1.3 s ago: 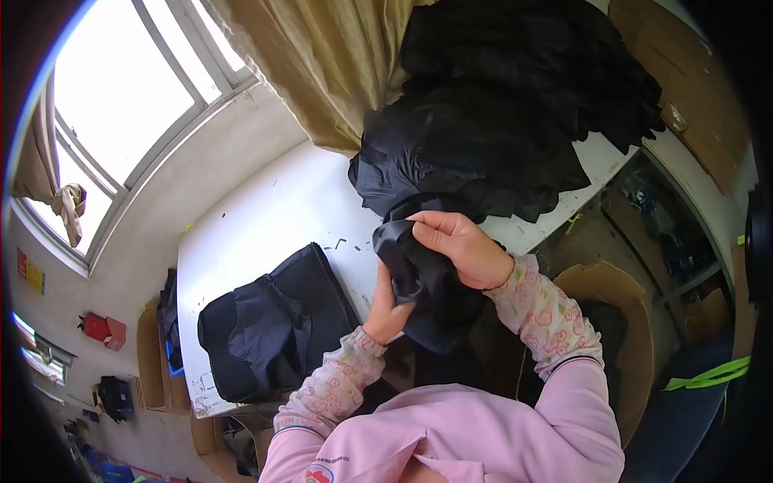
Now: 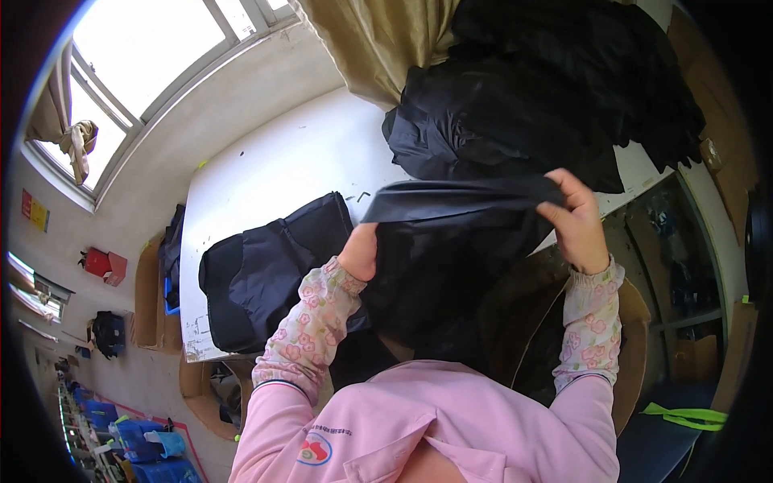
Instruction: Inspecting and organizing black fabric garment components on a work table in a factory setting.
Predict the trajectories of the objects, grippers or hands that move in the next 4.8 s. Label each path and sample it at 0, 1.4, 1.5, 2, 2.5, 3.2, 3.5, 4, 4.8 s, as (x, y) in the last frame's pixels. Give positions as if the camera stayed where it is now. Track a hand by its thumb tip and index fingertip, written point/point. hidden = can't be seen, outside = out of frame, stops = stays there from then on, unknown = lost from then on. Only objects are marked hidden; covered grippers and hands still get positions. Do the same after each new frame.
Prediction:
black fabric piece with mesh panels: (449, 254) (463, 163) (442, 160) (427, 224) (463, 216) (421, 164) (431, 159) (381, 152) (385, 169)
left hand: (384, 210)/(409, 212) (440, 319)/(407, 262) (449, 291)/(412, 250) (361, 233)/(382, 218) (322, 233)/(343, 232) (305, 61)/(308, 46) (298, 61)/(279, 60) (267, 49)/(244, 51) (299, 45)/(279, 43)
right hand: (536, 209)/(535, 186) (505, 80)/(497, 81) (499, 84)/(486, 83) (495, 171)/(499, 161) (577, 141)/(569, 123) (554, 167)/(553, 138) (582, 158)/(583, 187) (524, 121)/(531, 68) (406, 136)/(400, 90)

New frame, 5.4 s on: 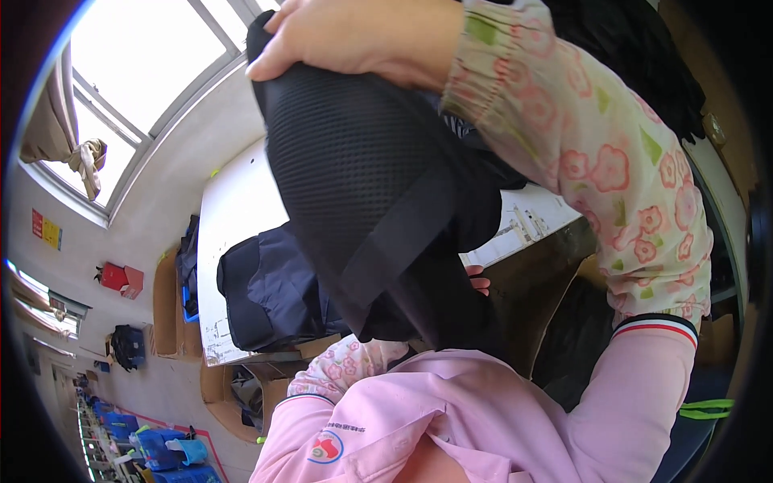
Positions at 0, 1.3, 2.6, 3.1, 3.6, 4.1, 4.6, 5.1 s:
black fabric piece with mesh panels: (380, 211) (300, 272) (289, 273) stops
black fabric piece with mesh panels: hidden (447, 117) (441, 192) (430, 244) (446, 230) (388, 212) (391, 237) (427, 160)
left hand: (418, 256)/(429, 247) (369, 310)/(354, 273) (419, 143)/(412, 119) (433, 186)/(418, 158) (469, 228)/(486, 206) (406, 198)/(417, 176) (339, 163)/(357, 167) (331, 242)/(372, 217)
right hand: (288, 50)/(297, 24) (440, 170)/(445, 139) (470, 183)/(481, 140) (495, 153)/(487, 144) (517, 100)/(513, 92) (438, 175)/(436, 145) (447, 197)/(449, 178) (489, 51)/(478, 49)

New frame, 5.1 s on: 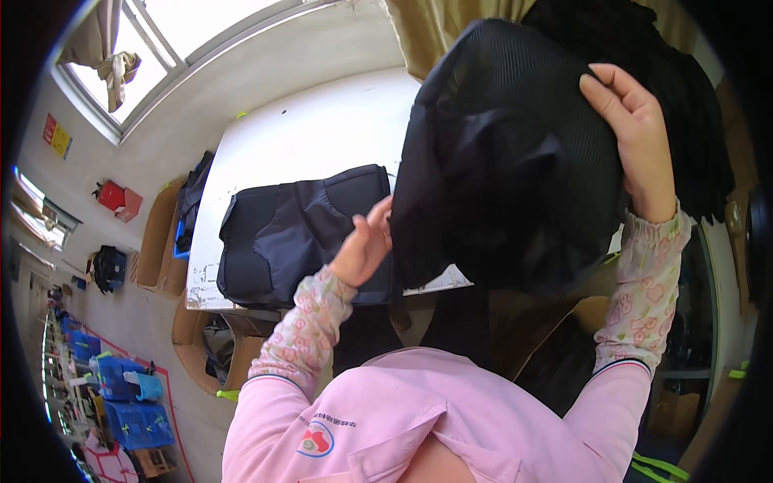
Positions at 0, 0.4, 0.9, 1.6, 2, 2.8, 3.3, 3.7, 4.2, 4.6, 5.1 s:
black fabric piece with mesh panels: (507, 169) (506, 162) (482, 238) (377, 213) (428, 164) (315, 232) (337, 226) (322, 235) stops
black fabric piece with mesh panels: hidden hidden hidden hidden hidden (497, 133) (505, 133) (485, 224) (476, 283) (489, 260) (507, 279)
left hand: (359, 218)/(403, 203) (450, 207)/(482, 208) (372, 193)/(400, 194) (379, 180)/(387, 173) (268, 194)/(273, 182) (377, 273)/(368, 233) (389, 266)/(383, 225) (458, 262)/(467, 232) (452, 261)/(440, 203) (453, 241)/(464, 215) (471, 290)/(493, 288)
right hand: (584, 85)/(573, 78) (620, 78)/(597, 71) (567, 195)/(574, 197) (245, 20)/outside outside (386, 238)/(399, 211) (529, 167)/(525, 163) (484, 280)/(474, 251) (511, 246)/(500, 226) (518, 280)/(505, 226) (571, 211)/(581, 186)

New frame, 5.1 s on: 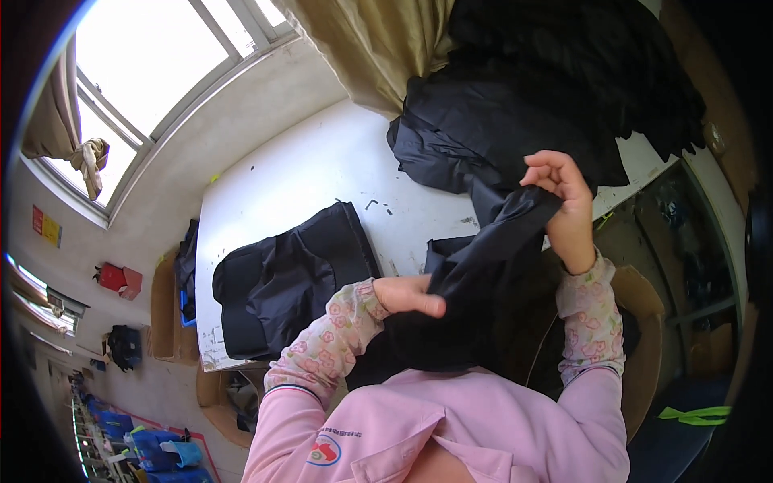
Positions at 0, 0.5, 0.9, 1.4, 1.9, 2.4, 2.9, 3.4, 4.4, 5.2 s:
black fabric piece with mesh panels: (483, 278) (443, 263) (439, 261) (437, 269) (451, 274) (475, 169) (425, 204) (436, 262) (362, 199) (291, 287)
left hand: (445, 298)/(473, 290) (418, 245)/(439, 223) (405, 198)/(430, 204) (335, 190)/(351, 234) (362, 191)/(373, 202) (468, 316)/(445, 269) (405, 233)/(432, 220) (314, 244)/(345, 233) (266, 250)/(278, 245) (226, 306)/(218, 305)
right hand: (526, 194)/(527, 166) (494, 215)/(496, 153) (450, 239)/(448, 208) (468, 232)/(473, 198) (476, 233)/(491, 221) (502, 43)/(492, 60) (483, 91)/(466, 106) (549, 157)/(553, 159) (290, 44)/(291, 36) (359, 256)/(367, 235)

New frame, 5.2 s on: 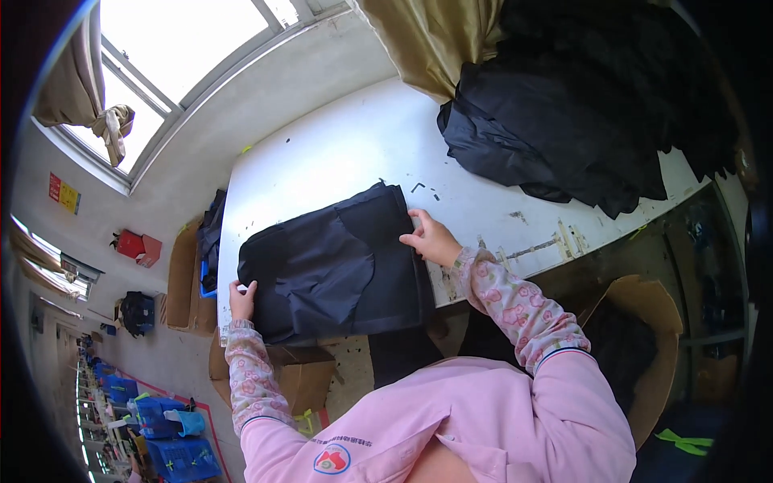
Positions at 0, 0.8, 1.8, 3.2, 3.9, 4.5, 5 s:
black fabric piece with mesh panels: (332, 266) (342, 244) (340, 262) stops
black fabric piece with mesh panels: hidden (508, 124) (520, 167) (482, 196) (527, 201) (503, 221) (489, 240)
left hand: (255, 279)/(246, 277) (417, 302)/(409, 256) (519, 233)/(509, 195) (457, 163)/(454, 133) (458, 262)/(485, 230) (482, 178)/(502, 172) (418, 146)/(427, 140)
right hand: (406, 239)/(415, 218) (416, 147)/(421, 151) (525, 201)/(527, 180) (494, 179)/(499, 166) (608, 135)/(608, 123) (516, 237)/(536, 182) (545, 201)/(554, 184)

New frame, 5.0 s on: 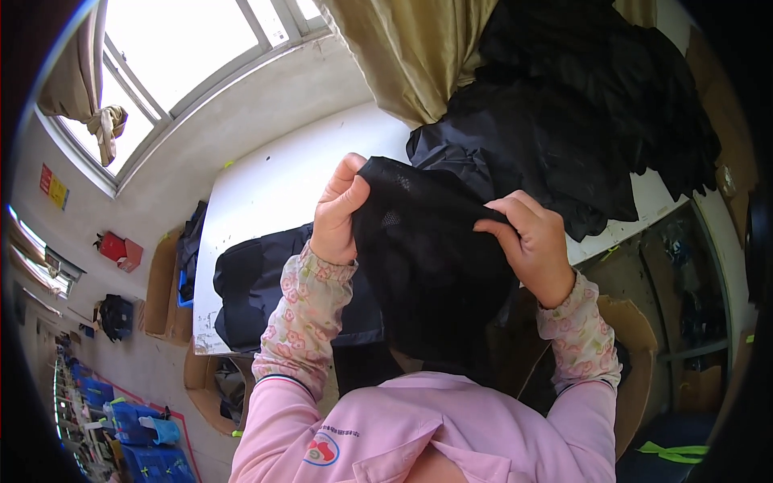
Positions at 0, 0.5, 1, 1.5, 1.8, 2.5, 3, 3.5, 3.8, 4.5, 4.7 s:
black fabric piece with mesh panels: (429, 260) (477, 175) (439, 189) (464, 221) (497, 195) (355, 203) (292, 248) (290, 285) (304, 275) stops
black fabric piece with mesh panels: hidden hidden hidden hidden hidden (444, 199) (444, 199) (444, 199) (444, 199) (442, 212) (431, 225)
left hand: (362, 174)/(370, 168) (437, 319)/(446, 293) (428, 238)/(450, 236) (348, 226)/(362, 218) (390, 208)/(399, 210) (405, 268)/(408, 281) (202, 279)/(186, 248) (367, 333)/(361, 292) (376, 335)/(376, 297) (415, 329)/(416, 284) (456, 306)/(424, 235)
right hand: (485, 223)/(494, 207) (541, 92)/(527, 90) (504, 151)/(496, 145) (576, 175)/(575, 167) (530, 53)/(505, 49) outside (366, 215)/(372, 173) (359, 261)/(375, 255) (375, 169)/(378, 179) (459, 230)/(466, 229) (460, 175)/(462, 169)

